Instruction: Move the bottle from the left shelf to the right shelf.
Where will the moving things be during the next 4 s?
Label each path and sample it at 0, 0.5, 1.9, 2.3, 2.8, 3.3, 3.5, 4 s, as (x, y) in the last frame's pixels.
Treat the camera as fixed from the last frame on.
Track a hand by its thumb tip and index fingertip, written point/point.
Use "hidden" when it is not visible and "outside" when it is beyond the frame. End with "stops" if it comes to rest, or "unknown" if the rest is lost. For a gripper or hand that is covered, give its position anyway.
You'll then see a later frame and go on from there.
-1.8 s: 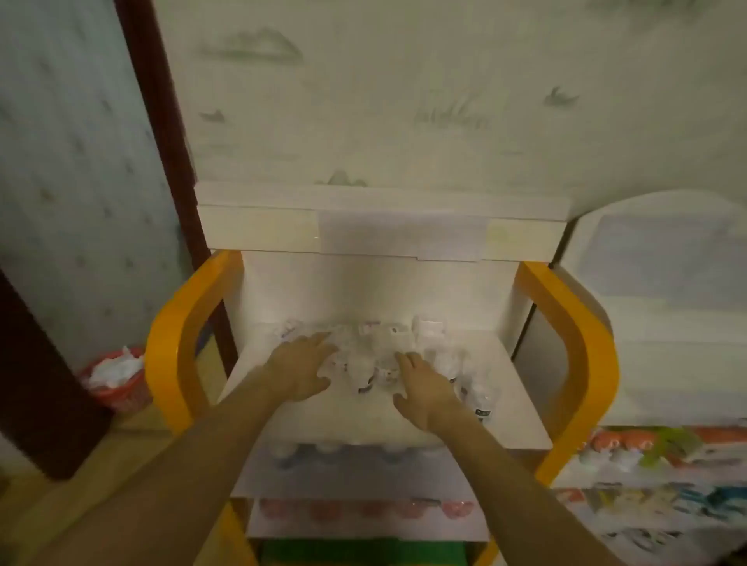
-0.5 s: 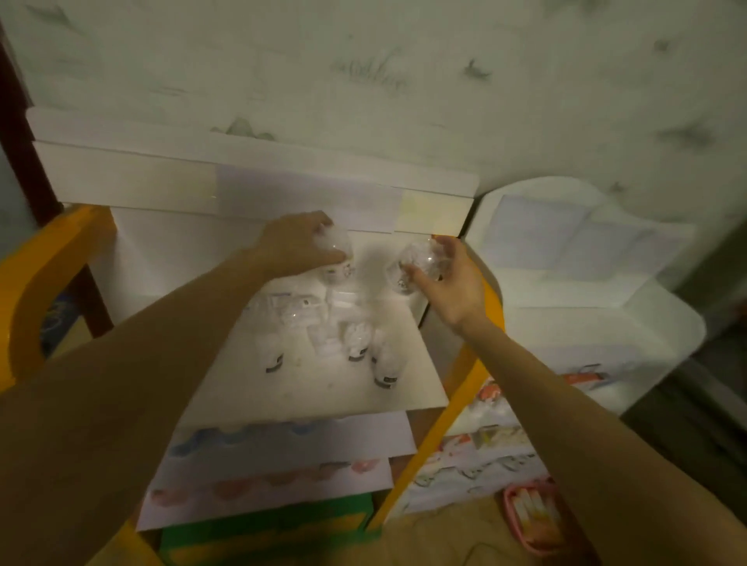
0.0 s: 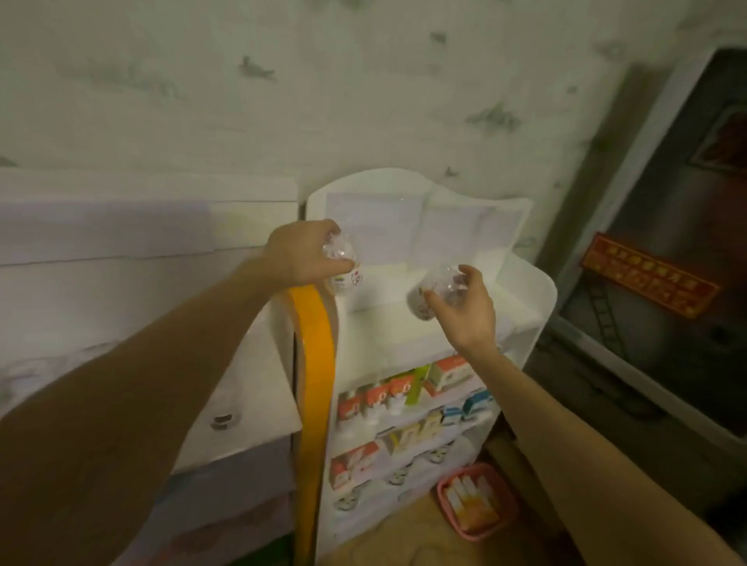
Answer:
clear round bottle with colorful label: (342, 264) (473, 301) (434, 292) stops
clear round bottle with colorful label: (437, 292) (554, 334) (469, 304) stops
left hand: (355, 264)/(340, 235) (484, 306)/(475, 280) (425, 249)/(418, 250) (315, 200)/(288, 205) (105, 336)/(59, 324) (43, 407)/(30, 385) outside outside
right hand: (426, 290)/(459, 268) (546, 332)/(569, 318) (457, 262)/(458, 248) (380, 241)/(375, 224) (242, 303)/(238, 275) (165, 367)/(174, 322) (131, 371)/(140, 333) (89, 382)/(81, 355)

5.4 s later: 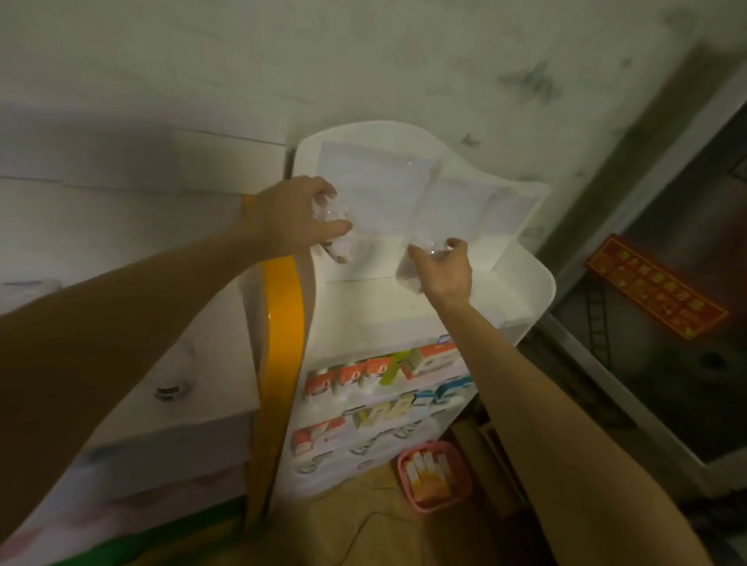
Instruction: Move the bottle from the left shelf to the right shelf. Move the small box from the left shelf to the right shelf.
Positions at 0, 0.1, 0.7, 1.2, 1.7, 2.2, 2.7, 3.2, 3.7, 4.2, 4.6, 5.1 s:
clear round bottle with colorful label: (333, 228) (375, 247) (426, 304) (424, 293) (421, 295) hidden hidden hidden hidden hidden hidden hidden
clear round bottle with colorful label: (420, 264) (443, 280) (457, 312) (442, 298) hidden hidden hidden hidden hidden hidden hidden hidden
small clear box with blue label: outside outside outside outside outside outside outside outside outside outside outside (361, 265)
small clear box with blue label: outside outside outside outside outside outside outside outside outside outside (21, 223) (420, 314)
left hand: (351, 225)/(334, 197) (390, 245)/(371, 220) (424, 315)/(419, 290) (424, 304)/(412, 274) (418, 247)/(403, 221) (207, 190)/(180, 160) outside outside outside outside outside (357, 295)/(358, 236)
right hand: (411, 244)/(447, 240) (439, 273)/(470, 267) (450, 311)/(464, 302) (433, 309)/(452, 286) (440, 255)/(455, 242) (258, 184)/(275, 159) outside outside outside outside (20, 243)/(51, 195) (407, 322)/(436, 283)

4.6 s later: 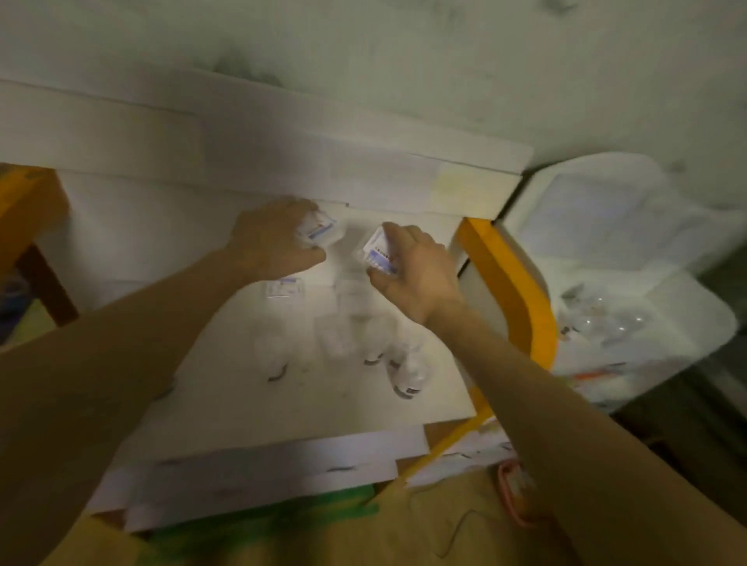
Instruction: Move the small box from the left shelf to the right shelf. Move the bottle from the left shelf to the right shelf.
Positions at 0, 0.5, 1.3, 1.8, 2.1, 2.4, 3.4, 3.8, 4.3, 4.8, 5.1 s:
small clear box with blue label: (316, 228) (652, 307) (717, 365) (709, 331) (681, 315) (660, 316) stops
small clear box with blue label: (379, 252) (708, 357) outside (719, 371) (690, 351) (679, 340) stops
left hand: (322, 254)/(317, 213) (670, 345)/(667, 288) (743, 383)/(736, 347) (724, 339)/(721, 315) (693, 321)/(693, 305) (675, 318)/(667, 309) (663, 246)/(653, 221) (573, 257)/(539, 207) (354, 366)/(300, 311) (157, 426)/(87, 359) (152, 407)/(101, 361)
right hand: (372, 267)/(387, 227) (723, 379)/outside outside (731, 379)/(737, 364) (700, 354)/(696, 342) (690, 346)/(684, 335) (639, 266)/(651, 235) (598, 252)/(594, 219) (436, 330)/(426, 279) (243, 379)/(222, 318) (169, 396)/(123, 339)

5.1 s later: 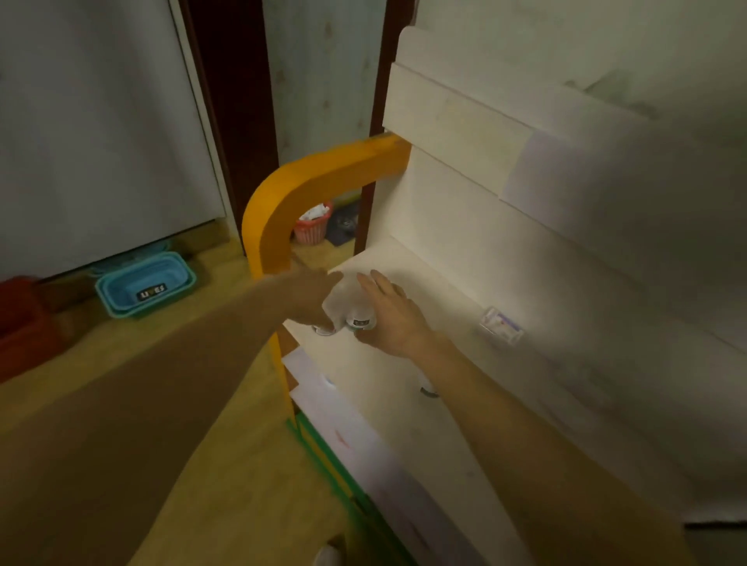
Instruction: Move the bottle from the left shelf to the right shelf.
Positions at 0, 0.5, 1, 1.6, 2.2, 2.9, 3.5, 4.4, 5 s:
clear bottle with black label: (328, 315) (346, 285) (576, 324) outside outside outside outside stops
clear bottle with black label: (357, 307) (371, 291) outside hidden outside outside outside stops
left hand: (340, 328)/(343, 277) (340, 301)/(344, 266) (584, 370)/(568, 293) outside outside outside outside outside (404, 369)/(408, 286)
right hand: (354, 331)/(362, 273) (364, 308)/(373, 267) (684, 387)/outside unknown

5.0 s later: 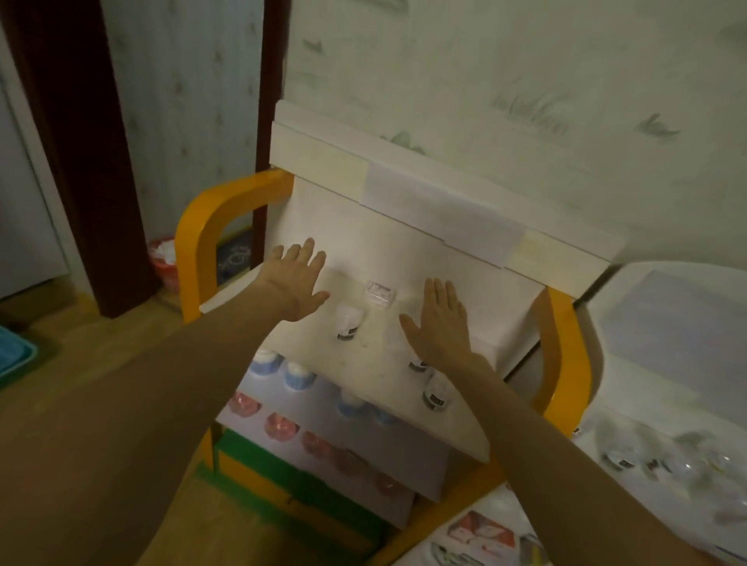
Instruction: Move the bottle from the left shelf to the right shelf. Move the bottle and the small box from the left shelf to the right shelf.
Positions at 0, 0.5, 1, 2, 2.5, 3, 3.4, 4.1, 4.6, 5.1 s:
clear round bottle with colorful label: (670, 462) (670, 462) (670, 462) (670, 462) (670, 462) (670, 462) (670, 462) (670, 462) (670, 462) (701, 470)
clear bottle with black label: (348, 322) (348, 322) (353, 297) (478, 297) (663, 422) (639, 479) (617, 468) (608, 455) stops
small clear box with blue label: (379, 293) (379, 293) (375, 293) (531, 308) (691, 497) (716, 550) (683, 526) (705, 512) outside outside
left hand: (332, 290)/(323, 247) (347, 322)/(350, 279) (357, 300)/(350, 282) (492, 311)/(472, 273) (683, 454)/(672, 400) (664, 495)/(658, 456) (636, 474)/(632, 439) (668, 450)/(654, 411) (698, 472)/(686, 439) (727, 483)/(709, 448)
right hand: (405, 312)/(434, 278) (388, 306)/(400, 283) (377, 302)/(385, 288) (519, 320)/(549, 303) (689, 514)/(735, 505) outside/(742, 550) (685, 540)/(702, 521) (704, 524)/(726, 505) outside outside

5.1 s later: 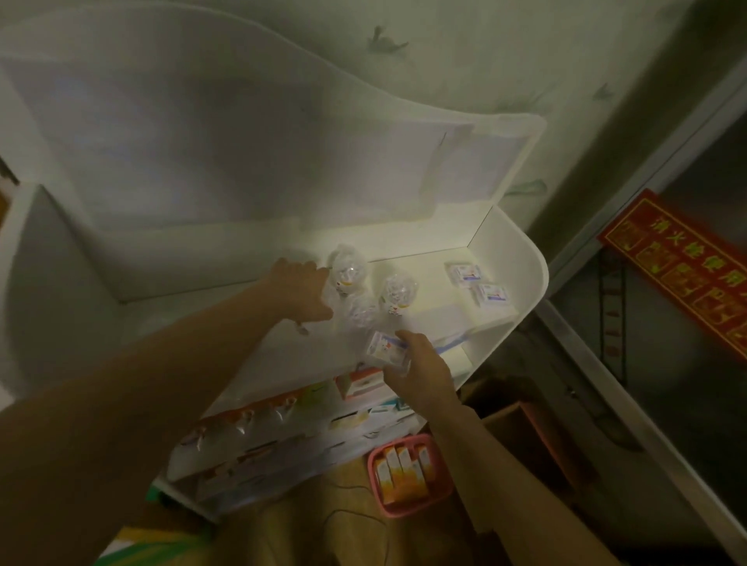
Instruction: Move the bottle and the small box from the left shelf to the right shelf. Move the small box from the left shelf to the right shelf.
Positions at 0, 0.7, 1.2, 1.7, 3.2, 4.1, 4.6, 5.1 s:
clear round bottle with colorful label: (323, 302) (307, 320) stops
small clear box with blue label: (388, 351) (450, 304) (451, 306) (451, 306) (451, 306) (451, 306) (451, 306) hidden
small clear plastic box: hidden hidden hidden hidden outside outside outside (305, 290)
small clear plastic box: hidden hidden hidden hidden outside outside (21, 269) (406, 339)
left hand: (332, 309)/(322, 275) (366, 275)/(358, 259) (319, 273)/(298, 234) outside outside outside outside (305, 281)/(297, 329)
right hand: (383, 367)/(398, 333) (448, 316)/(461, 297) (390, 254)/(403, 237) outside/(48, 197) outside outside outside/(1, 252) (426, 373)/(424, 343)

